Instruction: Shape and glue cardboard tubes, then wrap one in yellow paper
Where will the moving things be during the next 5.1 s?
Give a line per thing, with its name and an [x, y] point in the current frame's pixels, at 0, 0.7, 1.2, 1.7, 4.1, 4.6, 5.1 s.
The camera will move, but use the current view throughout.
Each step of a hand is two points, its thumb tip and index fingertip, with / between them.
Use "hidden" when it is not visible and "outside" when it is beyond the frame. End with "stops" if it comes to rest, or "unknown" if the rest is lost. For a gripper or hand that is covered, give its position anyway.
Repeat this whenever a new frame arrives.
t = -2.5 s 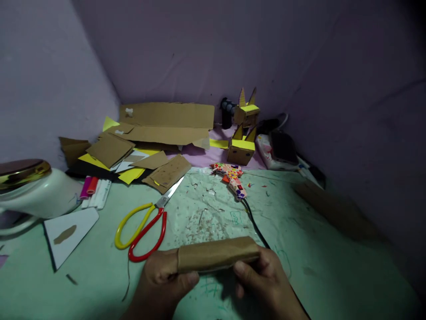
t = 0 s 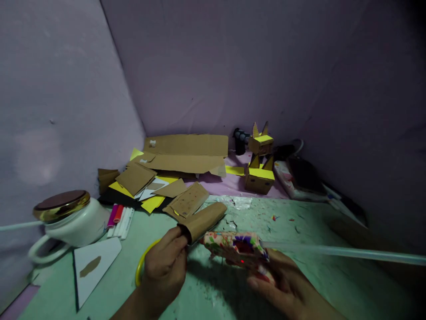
brown cardboard tube: [203, 221] [204, 222] [203, 223] [203, 222] [192, 222] stops
left hand: [182, 243]/[196, 244] [184, 244]/[196, 245] [183, 243]/[195, 246] [181, 243]/[193, 248] [358, 238]/[359, 253] [339, 237]/[344, 247] [179, 204]/[165, 228]
right hand: [248, 278]/[239, 253] [247, 276]/[239, 257] [249, 266]/[240, 243] unknown

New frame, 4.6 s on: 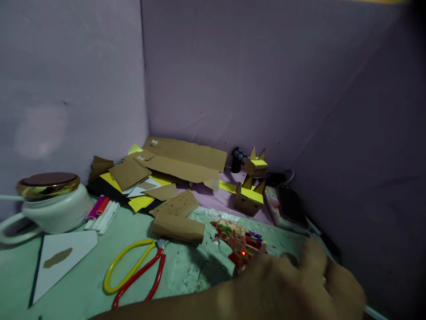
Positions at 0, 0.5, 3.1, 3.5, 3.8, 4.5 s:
brown cardboard tube: [178, 228] [178, 226] [205, 251] [203, 250] stops
colorful patterned hot glue gun: hidden hidden [236, 282] [243, 280] [246, 278] [262, 277]
left hand: [313, 267]/[316, 278] [169, 207]/[149, 229] [174, 267]/[187, 275] [176, 262]/[185, 273] [177, 260]/[182, 272] [182, 256]/[184, 273]

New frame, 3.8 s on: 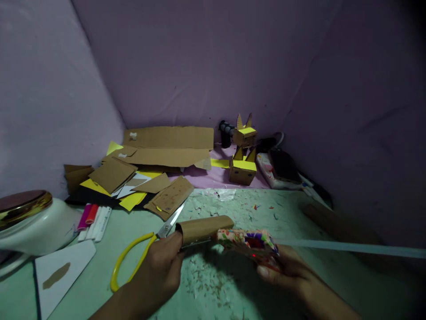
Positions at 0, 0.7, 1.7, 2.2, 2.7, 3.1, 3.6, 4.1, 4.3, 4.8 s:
brown cardboard tube: [204, 230] [204, 228] [204, 229] [202, 225] [209, 239] [210, 235] [225, 249] [221, 250] stops
colorful patterned hot glue gun: [249, 244] [264, 239] [266, 237] [269, 207] [233, 202] [235, 204] stops
left hand: [179, 247]/[186, 257] [182, 243]/[188, 257] [183, 242]/[187, 256] [188, 238]/[191, 241] [196, 245]/[198, 245] [193, 244]/[197, 242] [209, 257]/[212, 260] [214, 260]/[214, 264] [213, 263]/[209, 255] [211, 261]/[208, 258]
right hand: [256, 267]/[245, 251] [270, 263]/[254, 242] [272, 259]/[257, 244] [269, 222]/[266, 224] [236, 209]/[241, 216] [253, 253]/[246, 209] [241, 273]/[238, 215] [230, 266]/[226, 221] [230, 265]/[226, 221] [232, 262]/[225, 223]

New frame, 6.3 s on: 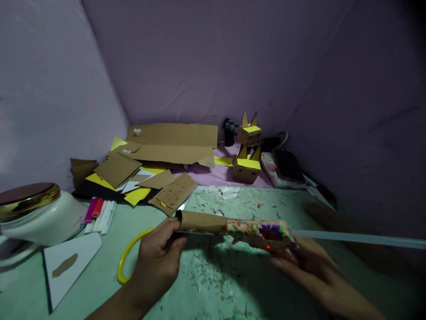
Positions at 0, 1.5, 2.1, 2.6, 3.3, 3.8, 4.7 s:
colorful patterned hot glue gun: [263, 236] [253, 245] [246, 243] [240, 244] [238, 240] [246, 238] [237, 237]
left hand: [181, 234]/[190, 233] [183, 236]/[196, 239] [185, 236]/[193, 243] [186, 237]/[197, 242] [185, 235]/[193, 243] [186, 232]/[198, 232] [187, 233]/[198, 237]
right hand: [268, 259]/[259, 257] [258, 271]/[238, 241] [253, 266]/[234, 250] [244, 267]/[225, 247] [244, 261]/[226, 247] [254, 257]/[244, 253] [243, 258]/[234, 250]

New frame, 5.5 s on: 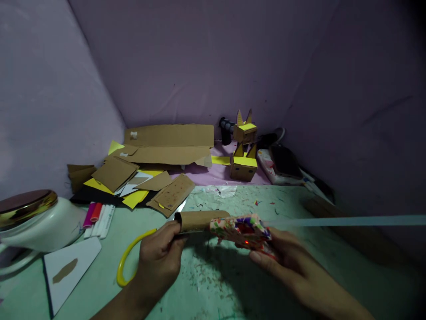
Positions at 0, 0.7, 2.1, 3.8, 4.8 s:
brown cardboard tube: [202, 221] [200, 219] [202, 221] hidden [211, 242]
colorful patterned hot glue gun: [243, 232] [259, 224] [251, 231] hidden [255, 231]
left hand: [181, 233]/[194, 232] [180, 230]/[189, 226] [182, 231]/[190, 229] [326, 229]/[322, 230] [222, 205]/[222, 207]
right hand: [250, 248]/[240, 241] [263, 239]/[254, 227] [259, 250]/[252, 229] [257, 246]/[245, 236] [259, 246]/[248, 242]

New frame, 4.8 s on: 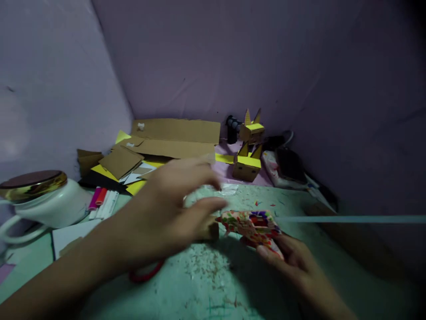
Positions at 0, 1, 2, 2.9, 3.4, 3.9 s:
brown cardboard tube: [207, 231] [193, 224] [195, 224] [194, 223] [191, 225] [202, 230]
colorful patterned hot glue gun: [252, 228] [247, 241] [237, 243] [257, 202] [239, 199] [240, 197]
left hand: [221, 198]/[221, 201] [176, 217]/[165, 228] [178, 221]/[167, 232] [179, 217]/[166, 229] [173, 215]/[159, 228] [181, 217]/[169, 229]
right hand: [254, 242]/[243, 238] [251, 255]/[247, 247] [240, 258]/[237, 264] [256, 209]/[254, 219] [249, 206]/[250, 200] [233, 241]/[243, 197]

